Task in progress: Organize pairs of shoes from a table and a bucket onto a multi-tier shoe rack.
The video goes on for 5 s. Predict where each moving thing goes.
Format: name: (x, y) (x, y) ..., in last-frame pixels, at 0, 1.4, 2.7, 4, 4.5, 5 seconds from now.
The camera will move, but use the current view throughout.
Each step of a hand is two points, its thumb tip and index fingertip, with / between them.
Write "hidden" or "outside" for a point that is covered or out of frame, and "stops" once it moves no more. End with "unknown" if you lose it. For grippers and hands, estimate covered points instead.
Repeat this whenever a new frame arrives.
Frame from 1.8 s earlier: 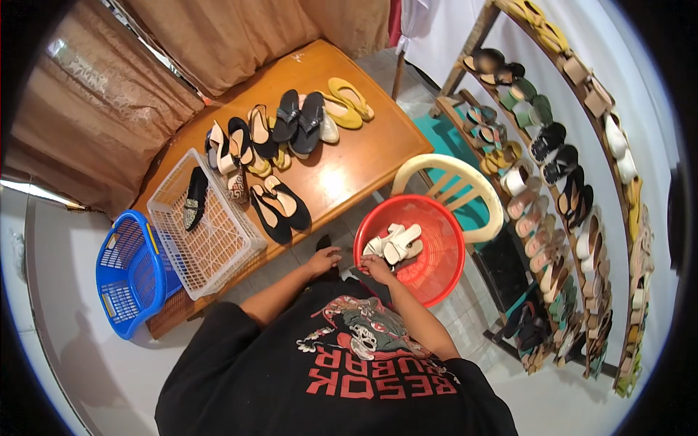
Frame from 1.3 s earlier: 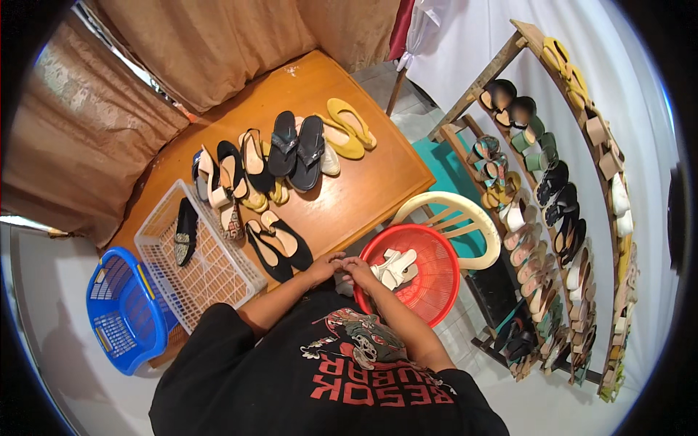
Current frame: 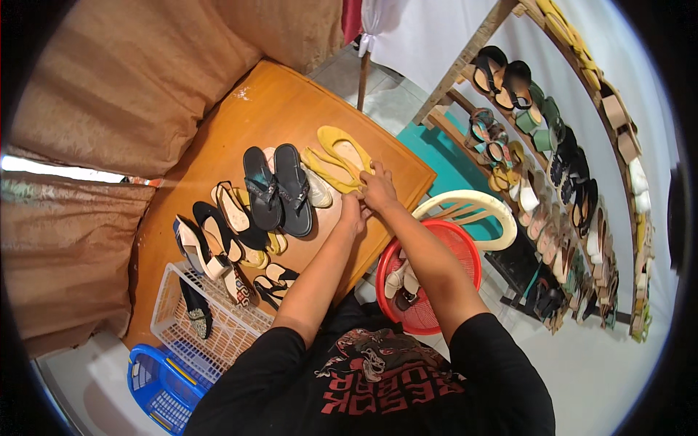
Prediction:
yellow slingback flat: (346, 150) (407, 258) (432, 289) (438, 292) stops
yellow slingback flat: (330, 171) (385, 256) (424, 287) (431, 289) stops
black slingback flat: (284, 275) (284, 275) (284, 275) (284, 275) (300, 285) (325, 277)
black slingback flat: (270, 291) (270, 291) (270, 291) (270, 291) (286, 296) (304, 289)
left hand: (358, 188)/(356, 183) (371, 274)/(371, 259) (408, 306)/(403, 292) (346, 311)/(347, 300) (292, 292)/(265, 292) (314, 304)/(300, 290)
right hand: (362, 189)/(364, 180) (399, 285)/(406, 276) (417, 298)/(411, 297) (383, 309)/(379, 303) (317, 293)/(316, 273) (337, 286)/(336, 270)

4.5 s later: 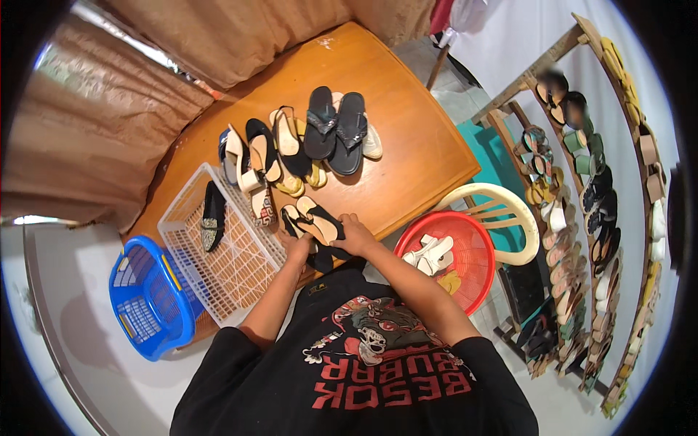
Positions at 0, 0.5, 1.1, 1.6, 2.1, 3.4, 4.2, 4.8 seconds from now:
black slingback flat: (323, 226) (350, 225) (427, 269) (429, 294) (451, 275) stops
black slingback flat: (303, 235) (324, 232) (407, 246) (426, 279) (447, 274) (449, 287) hidden hidden
black flip-flop: (321, 122) (321, 122) (321, 122) (321, 122) (321, 122) (321, 122) (316, 124) (331, 137)
left hand: (311, 232)/(283, 227) (329, 250)/(319, 233) (395, 259)/(399, 238) (413, 288)/(418, 278) (433, 287)/(439, 272) (399, 256)/(401, 246) (323, 153)/(329, 159) (335, 173)/(340, 178)
right hand: (336, 240)/(341, 220) (357, 240)/(361, 224) (413, 282)/(416, 268) (419, 297)/(416, 293) (438, 284)/(445, 281) (416, 273)/(413, 267) (351, 170)/(361, 155) (344, 165)/(357, 153)

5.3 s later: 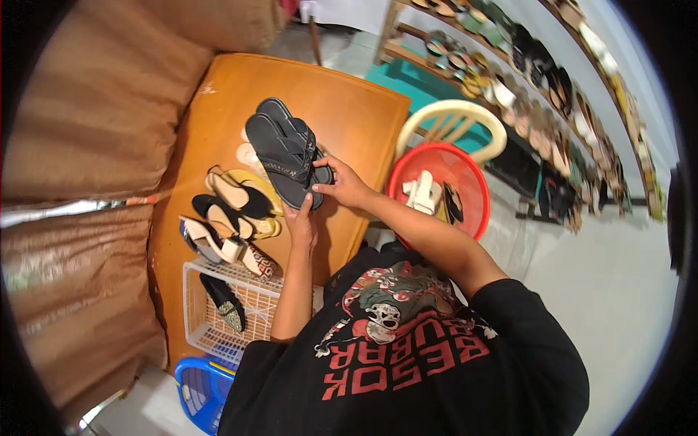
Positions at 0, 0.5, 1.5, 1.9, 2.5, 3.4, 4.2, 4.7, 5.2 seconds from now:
black flip-flop: (297, 136) (438, 211) (440, 195) (436, 194) stops
black flip-flop: (279, 160) (419, 205) (421, 191) (421, 189) (427, 190) stops
cream mule: (299, 142) (299, 142) (299, 142) (299, 142) (299, 142) (299, 142) (297, 142) (289, 127) (302, 138)
cream mule: (249, 156) (249, 156) (249, 156) (249, 156) (249, 156) (249, 156) (276, 163) (308, 158) (278, 166)
left hand: (310, 195)/(297, 185) (405, 231)/(399, 218) (417, 219)/(415, 222) (421, 220)/(414, 220) (404, 216)/(396, 210) (334, 201)/(335, 194) (304, 180)/(320, 186) (326, 169)/(344, 175) (296, 195)/(315, 193)
right hand: (317, 188)/(317, 167) (418, 241)/(423, 228) (425, 223)/(427, 218) (426, 223)/(428, 219) (438, 224)/(433, 222) (360, 181)/(358, 177) (332, 153)/(334, 147) (331, 150)/(336, 146) (312, 180)/(315, 169)

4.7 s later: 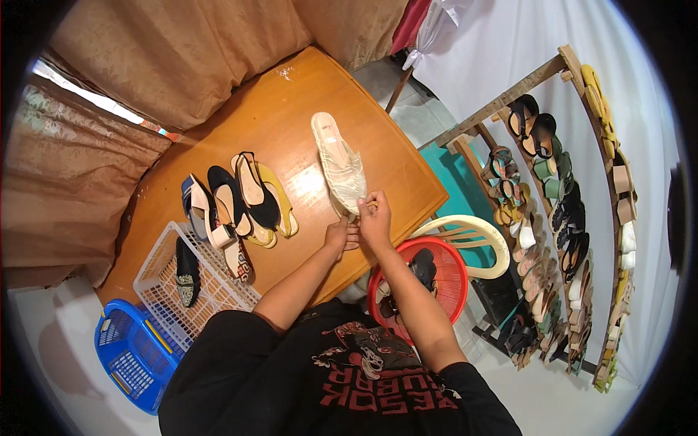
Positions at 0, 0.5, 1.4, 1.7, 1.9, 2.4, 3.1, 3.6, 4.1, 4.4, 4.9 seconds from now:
cream mule: (339, 161) (343, 177) (345, 183) (342, 178) (343, 180) (383, 254) (426, 321) stops
cream mule: (337, 196) (308, 188) (323, 194) (319, 194) (323, 198) (366, 251) (432, 305) (416, 304) (418, 305) (421, 307) (427, 307)
left hand: (345, 212)/(356, 226) (307, 220)/(323, 228) (317, 225)/(321, 223) (312, 220)/(320, 220) (311, 220)/(320, 222) (335, 274)/(337, 265) (401, 305)/(395, 307) (387, 307)/(387, 295) (387, 308)/(386, 302) (391, 304)/(390, 298) (363, 292)/(360, 280)
right hand: (361, 201)/(367, 201) (328, 217)/(336, 208) (346, 214)/(357, 210) (341, 203)/(352, 202) (349, 205)/(351, 201) (370, 265)/(380, 265) (407, 323)/(415, 326) (394, 319)/(405, 324) (402, 324)/(416, 319) (407, 326)/(409, 319) (412, 329)/(412, 326)

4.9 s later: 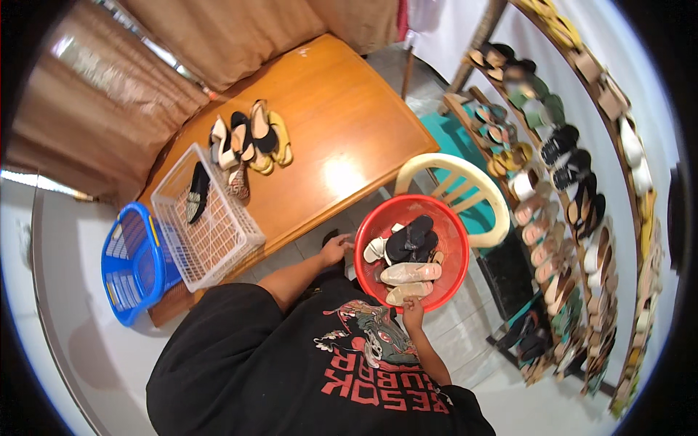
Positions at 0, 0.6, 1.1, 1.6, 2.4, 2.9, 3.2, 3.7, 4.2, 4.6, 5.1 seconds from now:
black slingback shoe: (263, 126) (263, 126) (263, 126) (263, 131) (276, 128) (282, 118) (318, 129) (409, 245) (406, 238) stops
black flat with tan insole: (241, 135) (241, 135) (241, 135) (238, 133) (255, 132) (264, 124) (284, 140) (367, 216) (382, 237) stops
left hand: (348, 244)/(349, 235) (321, 215)/(327, 209) (267, 167)/(261, 153) (259, 158)/(251, 143) (264, 135)/(262, 126) (268, 151)/(261, 150) (300, 176)/(303, 170) (355, 237)/(357, 236) (380, 245)/(379, 250) (380, 250)/(378, 248) (359, 238)/(359, 233)
right hand: (403, 301)/(402, 298) (369, 234)/(366, 231) (290, 171)/(288, 159) (275, 168)/(278, 148) (289, 146)/(290, 153) (285, 156)/(288, 157) (319, 173)/(318, 175) (400, 268)/(396, 272) (395, 260)/(395, 262) (396, 264)/(398, 260) (391, 275)/(389, 271)

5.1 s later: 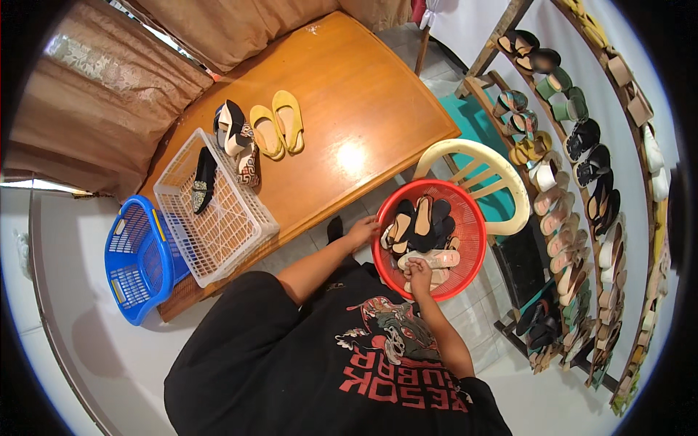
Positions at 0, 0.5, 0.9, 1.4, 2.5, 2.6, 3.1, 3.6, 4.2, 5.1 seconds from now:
yellow slingback flat: (288, 121) (288, 121) (288, 121) (303, 120) (433, 242) (437, 241) (458, 256) (453, 252) (453, 248) hidden
yellow slingback flat: (266, 132) (266, 132) (266, 132) (281, 127) (417, 226) (424, 229) (449, 240) (450, 239) (443, 241) hidden
left hand: (380, 224)/(380, 218) (334, 202)/(339, 197) (282, 160)/(283, 164) (297, 157)/(283, 161) (397, 235)/(399, 230) (407, 237)/(409, 233) (430, 244)/(426, 241) (438, 249)/(434, 240) (359, 227)/(357, 219) (255, 150)/(245, 136)
right hand: (411, 263)/(410, 259) (380, 222)/(377, 219) (304, 168)/(304, 142) (314, 173)/(314, 151) (407, 267)/(411, 269) (419, 266)/(422, 272) (429, 267)/(439, 262) (425, 268)/(443, 257) (401, 248)/(399, 240) (290, 178)/(283, 164)

